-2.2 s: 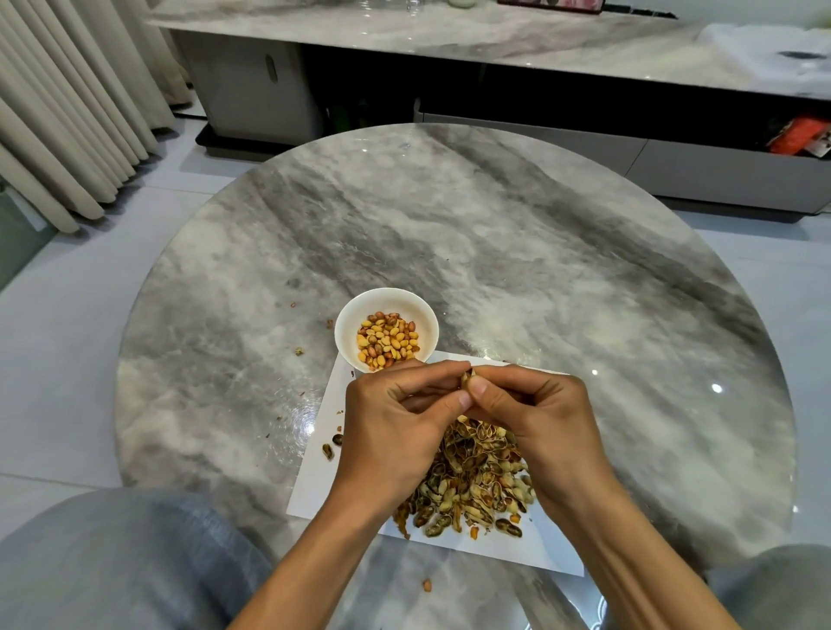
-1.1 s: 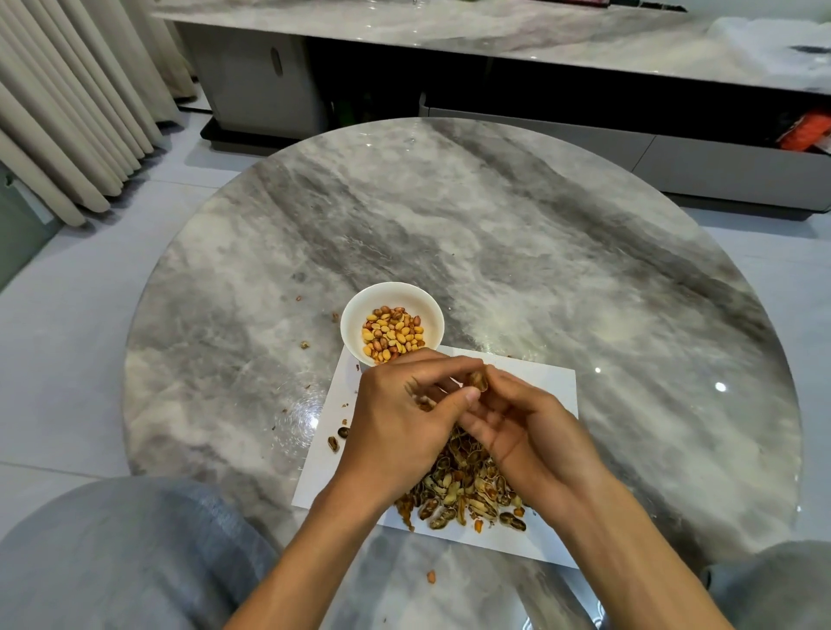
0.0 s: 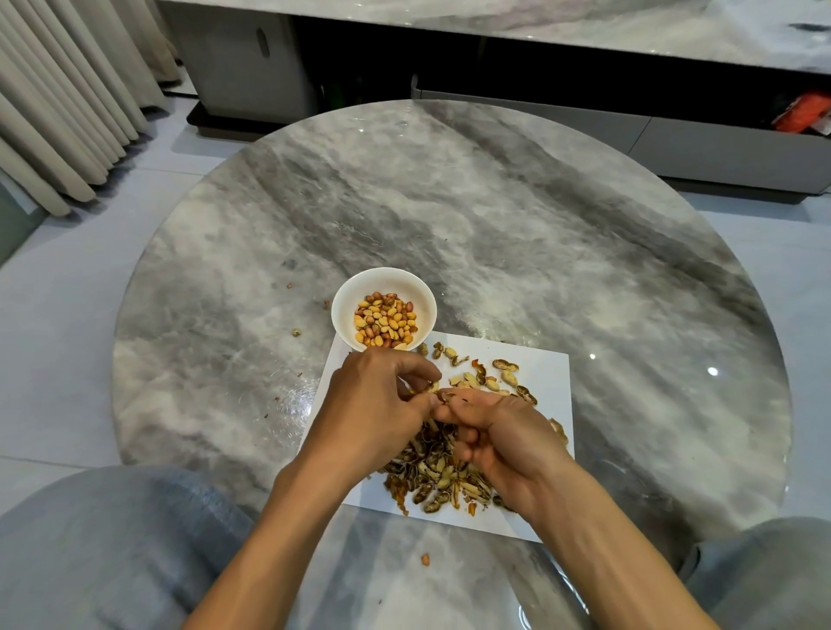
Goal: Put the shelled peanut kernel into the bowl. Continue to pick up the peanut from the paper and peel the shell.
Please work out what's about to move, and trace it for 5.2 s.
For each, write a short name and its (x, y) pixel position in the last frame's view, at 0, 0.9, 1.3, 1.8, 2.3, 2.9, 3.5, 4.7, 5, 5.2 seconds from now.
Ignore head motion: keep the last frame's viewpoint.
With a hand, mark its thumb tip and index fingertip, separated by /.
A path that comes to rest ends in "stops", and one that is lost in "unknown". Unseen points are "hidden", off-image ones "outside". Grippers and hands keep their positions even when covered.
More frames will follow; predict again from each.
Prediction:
pale peanut pod: hidden hidden hidden (493, 366) (472, 349) (473, 335) (472, 343) (473, 352) stops
left hand: (437, 391)/(440, 371) (372, 412)/(375, 371) (380, 402)/(376, 384) (441, 376)/(448, 361) (465, 363)/(475, 346) (474, 352)/(470, 332) (475, 351)/(489, 334) (473, 361)/(478, 336) stops
right hand: (449, 404)/(437, 400) (476, 289)/(456, 280) (531, 369)/(515, 360) (495, 363)/(493, 368) (477, 367)/(471, 341) (476, 346)/(464, 328) (472, 354)/(450, 341) (476, 363)/(468, 344) stops

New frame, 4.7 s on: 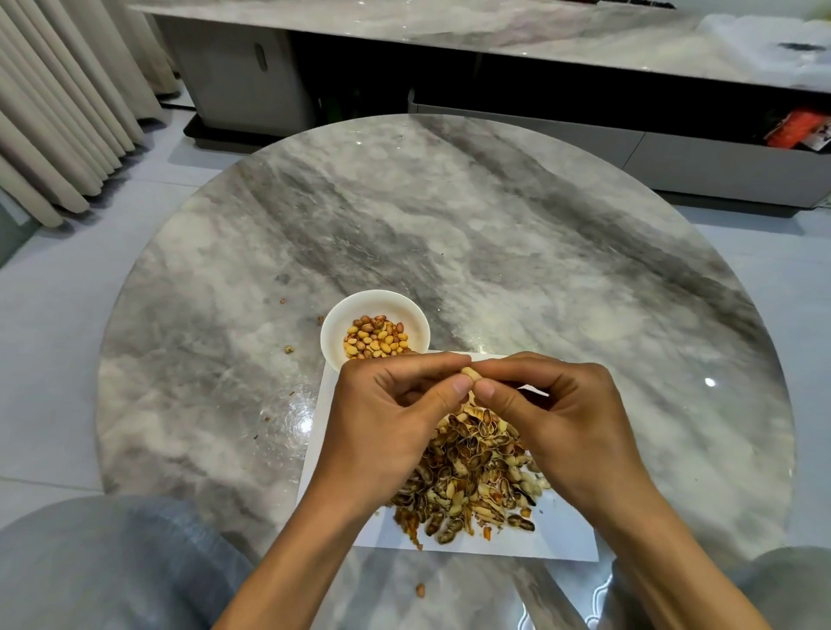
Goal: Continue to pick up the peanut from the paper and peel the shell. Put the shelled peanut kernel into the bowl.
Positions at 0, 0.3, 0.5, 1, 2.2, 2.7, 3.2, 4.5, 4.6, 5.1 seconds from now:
pale peanut pod: hidden hidden hidden hidden (493, 396) (467, 386) hidden hidden hidden hidden
left hand: (470, 384)/(475, 358) (468, 385)/(470, 360) (468, 382)/(469, 356) (455, 369)/(459, 346) (433, 413)/(427, 400) (460, 393)/(468, 372) (413, 371)/(425, 365) (486, 404)/(488, 377) (486, 406)/(487, 377) (476, 393)/(480, 367)
right hand: (473, 386)/(465, 367) (474, 381)/(463, 362) (474, 383)/(462, 366) (474, 378)/(468, 361) (485, 395)/(485, 382) (473, 392)/(465, 387) (472, 380)/(467, 380) (466, 402)/(449, 396) (460, 403)/(446, 394) (479, 389)/(461, 372)

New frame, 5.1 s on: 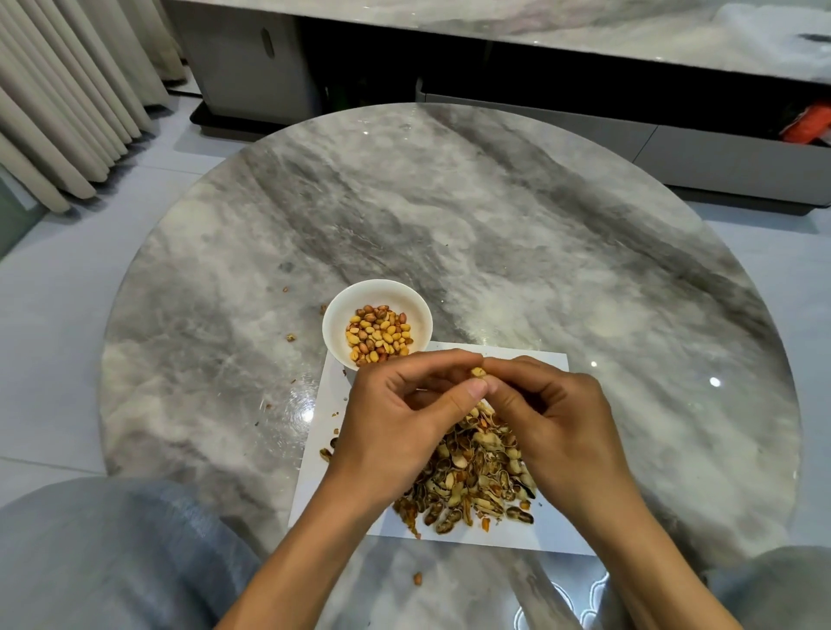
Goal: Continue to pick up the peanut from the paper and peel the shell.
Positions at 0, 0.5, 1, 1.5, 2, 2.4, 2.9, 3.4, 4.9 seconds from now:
left hand: (477, 384)/(482, 358) (473, 385)/(476, 366) (463, 375)/(468, 364) (462, 374)/(469, 365) (460, 372)/(470, 345) (469, 388)/(479, 361) (477, 380)/(485, 363) stops
right hand: (480, 380)/(463, 363) (478, 381)/(463, 375) (470, 381)/(458, 365) (472, 383)/(463, 373) (475, 374)/(472, 358) (479, 390)/(468, 379) (489, 389)/(470, 388) (489, 378)/(475, 370) (487, 379)/(472, 368)

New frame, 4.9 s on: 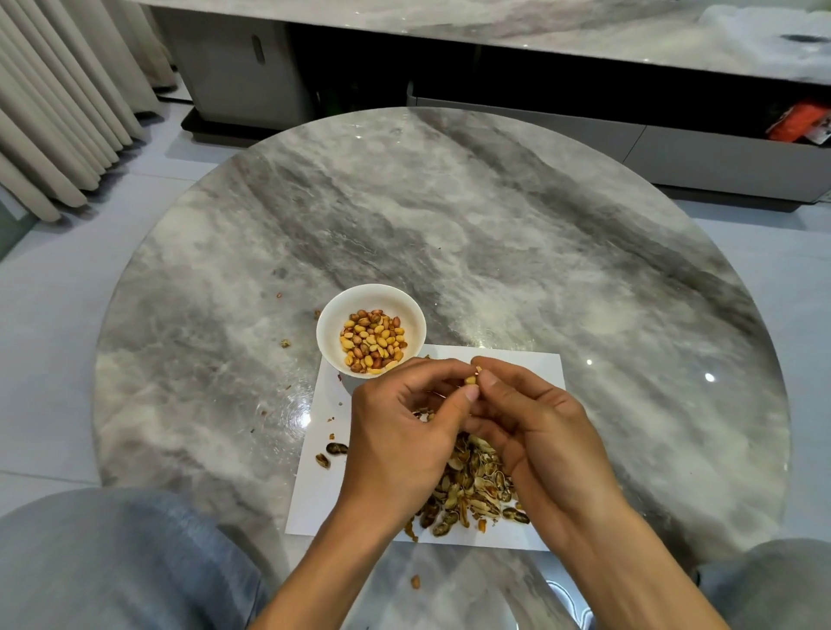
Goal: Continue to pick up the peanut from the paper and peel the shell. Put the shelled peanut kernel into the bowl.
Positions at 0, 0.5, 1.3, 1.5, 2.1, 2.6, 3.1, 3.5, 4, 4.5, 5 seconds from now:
pale peanut pod: (473, 378) (470, 391) (470, 395) (462, 398) (457, 403) hidden hidden hidden hidden hidden hidden
pale peanut pod: hidden hidden hidden hidden hidden (505, 404) (505, 397) (472, 391) (473, 376) (478, 378) (476, 371)
left hand: (472, 386)/(481, 364) (470, 397)/(470, 389) (468, 402)/(473, 394) (461, 404)/(469, 396) (457, 411)/(468, 399) (402, 342)/(384, 310) (432, 381)/(432, 365) (459, 387)/(464, 372) (466, 380)/(471, 366) (484, 388)/(483, 367) (467, 382)/(483, 358)
right hand: (480, 381)/(465, 370) (474, 392)/(450, 386) (478, 401)/(470, 394) (472, 402)/(466, 392) (461, 414)/(457, 398) (569, 390)/(561, 381) (499, 393)/(503, 393) (473, 404)/(474, 394) (472, 393)/(454, 384) (466, 392)/(453, 378) (475, 376)/(447, 381)

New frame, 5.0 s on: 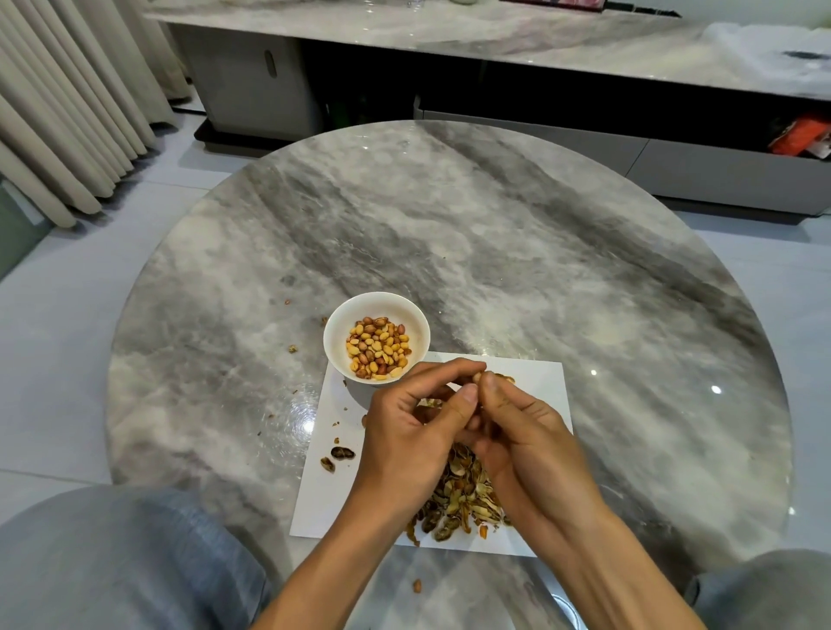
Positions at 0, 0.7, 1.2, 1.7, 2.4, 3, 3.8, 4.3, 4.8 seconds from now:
pale peanut pod: (478, 378) (475, 384) (481, 391) (478, 395) (446, 389) (481, 379) hidden hidden hidden
pale peanut pod: hidden hidden hidden hidden hidden hidden hidden (508, 407) (490, 384)
left hand: (470, 388)/(485, 365) (479, 390)/(489, 372) (482, 405)/(487, 365) (480, 409)/(485, 375) (444, 381)/(463, 372) (438, 423)/(450, 388) (394, 365)/(409, 342) (454, 390)/(468, 379) (470, 387)/(480, 370)
right hand: (477, 383)/(450, 387) (467, 393)/(452, 380) (483, 391)/(468, 381) (486, 403)/(473, 391) (456, 393)/(443, 380) (484, 379)/(482, 377) (513, 428)/(520, 433) (511, 399)/(508, 400) (495, 384)/(478, 381)

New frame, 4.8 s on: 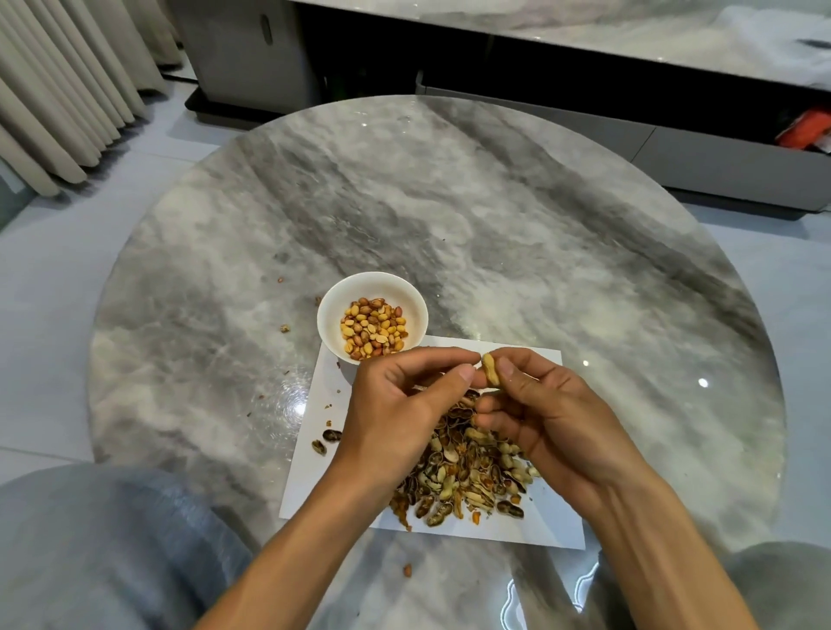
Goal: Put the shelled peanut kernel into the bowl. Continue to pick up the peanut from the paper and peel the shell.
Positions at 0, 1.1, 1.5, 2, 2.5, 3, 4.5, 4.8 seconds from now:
pale peanut pod: (490, 369) (480, 358) (482, 354) (480, 354) (483, 354) hidden (481, 377) (482, 384)
left hand: (469, 371)/(480, 354) (483, 376)/(481, 353) (474, 370)/(477, 344) (474, 364)/(484, 348) (483, 363)/(481, 341) (474, 362)/(483, 335) (482, 400)/(488, 363) (487, 400)/(493, 359)
right hand: (495, 369)/(477, 365) (475, 369)/(464, 355) (485, 365)/(463, 363) (482, 375)/(466, 364) (478, 368)/(460, 356) (467, 363)/(450, 350) (488, 385)/(478, 371) (488, 390)/(477, 377)

